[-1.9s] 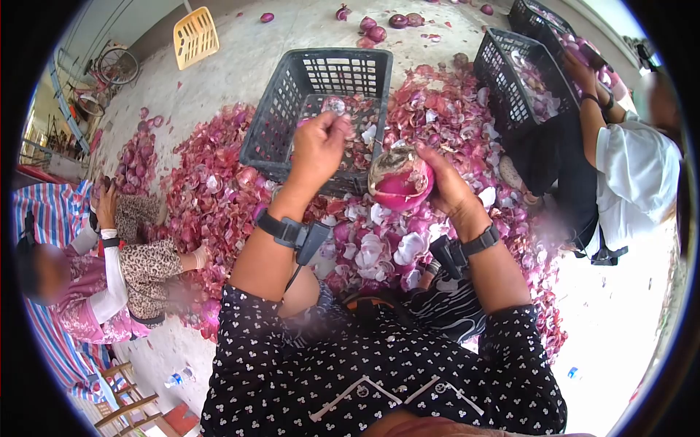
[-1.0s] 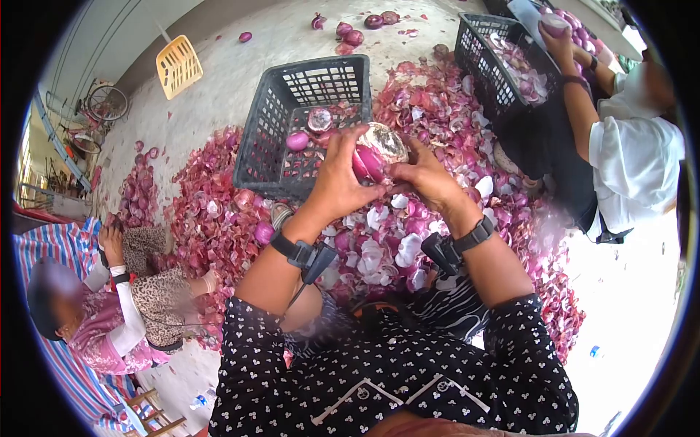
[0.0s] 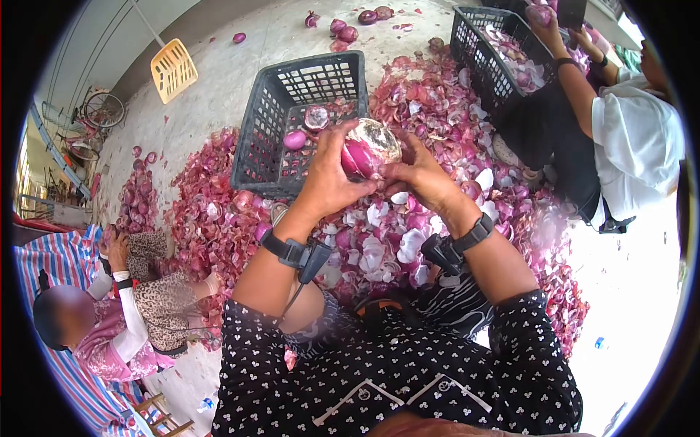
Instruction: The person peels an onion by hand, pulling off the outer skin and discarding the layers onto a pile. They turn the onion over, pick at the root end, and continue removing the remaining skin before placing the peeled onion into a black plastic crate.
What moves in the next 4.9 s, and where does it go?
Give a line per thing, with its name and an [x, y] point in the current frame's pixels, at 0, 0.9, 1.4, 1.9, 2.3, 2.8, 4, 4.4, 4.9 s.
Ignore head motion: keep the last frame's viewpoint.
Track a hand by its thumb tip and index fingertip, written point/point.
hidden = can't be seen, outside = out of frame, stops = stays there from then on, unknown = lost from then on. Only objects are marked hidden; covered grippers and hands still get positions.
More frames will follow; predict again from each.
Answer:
large red onion: [370, 150] [362, 155] [363, 160] [363, 160] [365, 155] [364, 149] [356, 147] [353, 143] [354, 149]
left hand: [375, 184]/[354, 122] [373, 160]/[349, 122] [376, 166]/[355, 128] [377, 166]/[354, 128] [380, 165]/[353, 124] [379, 164]/[341, 118] [372, 167]/[335, 113] [354, 155]/[328, 110] [363, 165]/[335, 114]
right hand: [384, 166]/[392, 134] [389, 156]/[389, 140] [394, 155]/[393, 148] [395, 157]/[394, 151] [398, 152]/[399, 148] [432, 124]/[426, 129] [395, 155]/[397, 145] [418, 135]/[422, 132] [391, 163]/[393, 148]

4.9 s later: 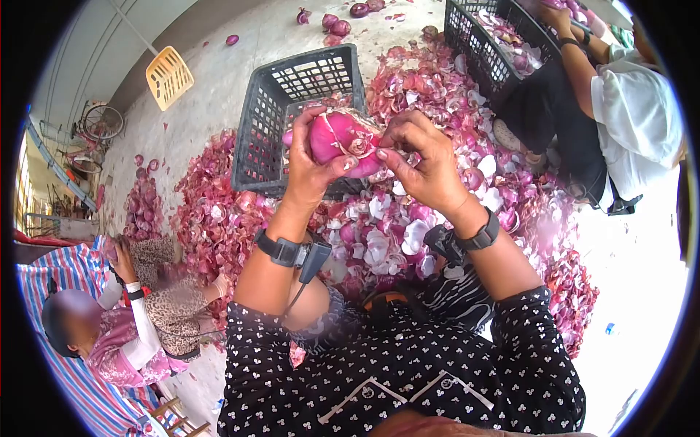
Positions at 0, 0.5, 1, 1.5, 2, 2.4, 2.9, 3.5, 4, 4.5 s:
large red onion: [346, 143] [338, 134] [346, 143] [350, 152] [347, 145] [348, 163] [373, 151] [374, 161] [372, 154] [378, 139]
left hand: [354, 159]/[325, 109] [329, 134]/[312, 109] [359, 153]/[328, 113] [352, 151]/[330, 121] [325, 143]/[323, 109] [308, 133]/[346, 126] [345, 127]/[358, 124] [364, 169]/[367, 134] [359, 166]/[365, 127] [340, 146]/[336, 119]
right hand: [384, 155]/[385, 140] [382, 160]/[386, 148] [380, 160]/[383, 147] [382, 156]/[388, 148] [417, 122]/[420, 117] [390, 153]/[390, 114] [376, 153]/[381, 117] [370, 184]/[373, 133] [368, 179]/[378, 122] [371, 158]/[389, 112]

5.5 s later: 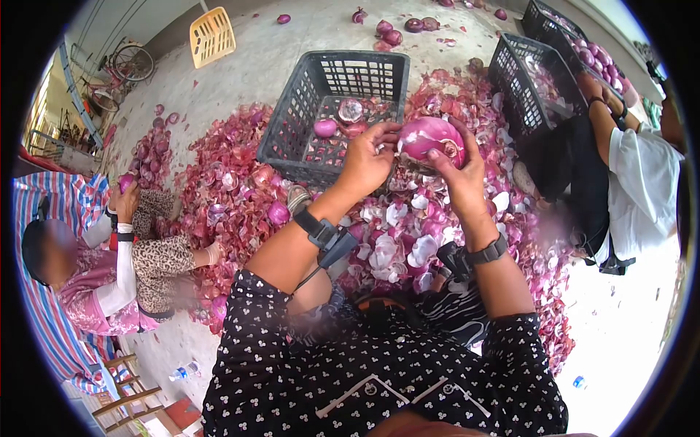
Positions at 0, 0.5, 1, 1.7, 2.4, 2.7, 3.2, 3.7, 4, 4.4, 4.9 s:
large red onion: [431, 143] [429, 146] [434, 145] [445, 138] [441, 142] [442, 142] [440, 144] [447, 145] [452, 139] [451, 144] [446, 146]
left hand: [392, 149]/[398, 125] [399, 150]/[403, 133] [400, 150]/[404, 134] [413, 149]/[412, 145] [414, 156]/[411, 151] [414, 156]/[411, 151] [408, 155]/[407, 152] [415, 152]/[415, 147] [416, 155]/[415, 148] [428, 165]/[418, 151] [417, 166]/[415, 153]
right hand: [427, 153]/[447, 122] [431, 151]/[444, 124] [460, 137]/[446, 127] [480, 131]/[449, 124] [470, 137]/[447, 130] [475, 135]/[446, 128] [475, 137]/[448, 127] [482, 137]/[446, 128] stops

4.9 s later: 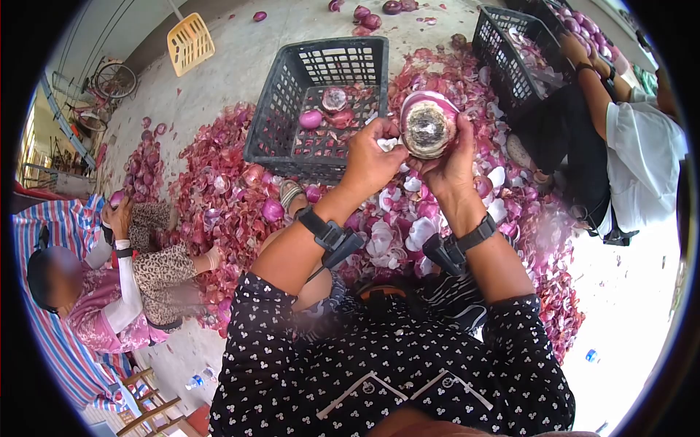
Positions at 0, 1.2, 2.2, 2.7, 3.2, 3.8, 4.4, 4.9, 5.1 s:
large red onion: [429, 125] [453, 133] [488, 124] [370, 170] [369, 179] [374, 161] [386, 157] [393, 166] [392, 165]
left hand: [401, 148]/[397, 135] [423, 144]/[424, 135] [496, 116]/[488, 93] [349, 159]/[359, 145] [355, 166]/[368, 146] [355, 145]/[375, 137] [377, 150]/[383, 132] [382, 166]/[395, 138] [382, 166]/[396, 137]
right hand: [464, 114]/[427, 109] [487, 124]/[460, 118] [515, 113]/[491, 113] [407, 192]/[406, 140] [420, 197]/[410, 157] [406, 176]/[405, 139] [424, 157]/[416, 137] [435, 161]/[423, 142] [428, 164]/[422, 143]

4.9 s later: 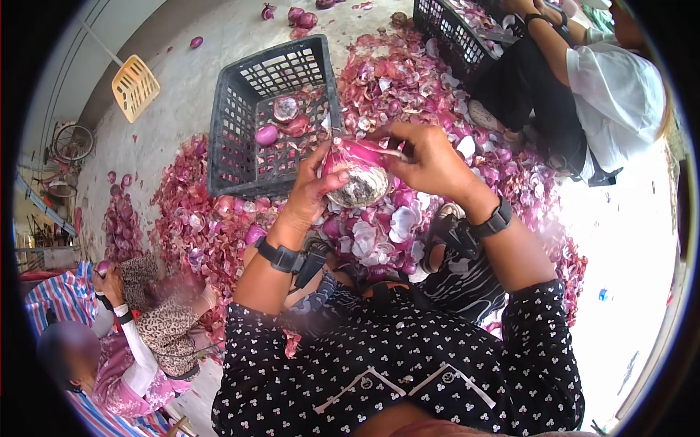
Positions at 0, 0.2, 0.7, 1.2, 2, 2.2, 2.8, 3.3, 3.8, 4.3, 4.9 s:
large red onion: [354, 173] [353, 172] [347, 179] [349, 185] [356, 182] [350, 178] [341, 179] [309, 176] [277, 180] [348, 169] [357, 176]
left hand: [342, 177]/[350, 141] [342, 177]/[351, 140] [346, 189]/[350, 147] [353, 196]/[353, 155] [364, 201]/[361, 160] [359, 190]/[351, 156] [333, 178]/[331, 152] [271, 171]/[295, 152] [247, 186]/[258, 157] [335, 182]/[330, 150] [339, 177]/[338, 142]
right hand: [397, 157]/[380, 140] [390, 162]/[378, 141] [377, 162]/[370, 145] [375, 170]/[363, 155] [388, 170]/[384, 167] [418, 106]/[415, 102] [643, 175]/[639, 147] unknown

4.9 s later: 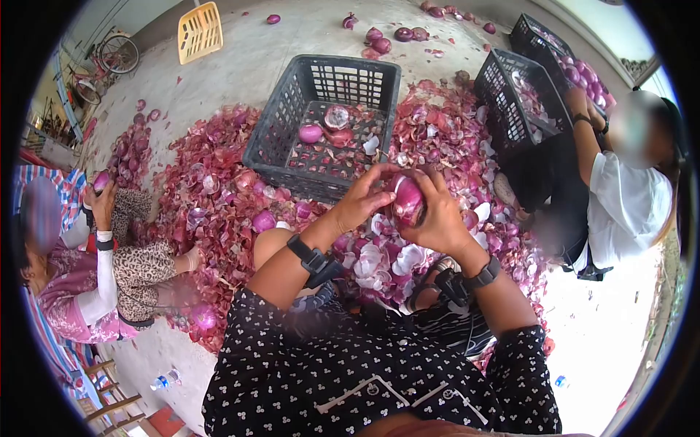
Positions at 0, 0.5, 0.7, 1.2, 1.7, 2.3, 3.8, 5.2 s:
large red onion: [407, 201] [396, 200] [394, 198] [390, 200] [408, 181] [389, 201] [382, 194] [372, 172]
left hand: [393, 196]/[399, 167] [384, 203]/[396, 173] [384, 205]/[397, 169] [383, 209]/[397, 169] [395, 192]/[396, 170] [390, 211]/[394, 174] [388, 207]/[383, 168] [361, 157]/[374, 159]
right hand: [405, 226]/[411, 171] [394, 229]/[398, 178] [394, 226]/[396, 178] [396, 227]/[389, 186] [396, 199]/[415, 163] [401, 194]/[405, 178] [394, 194]/[401, 178] [406, 193]/[402, 174]

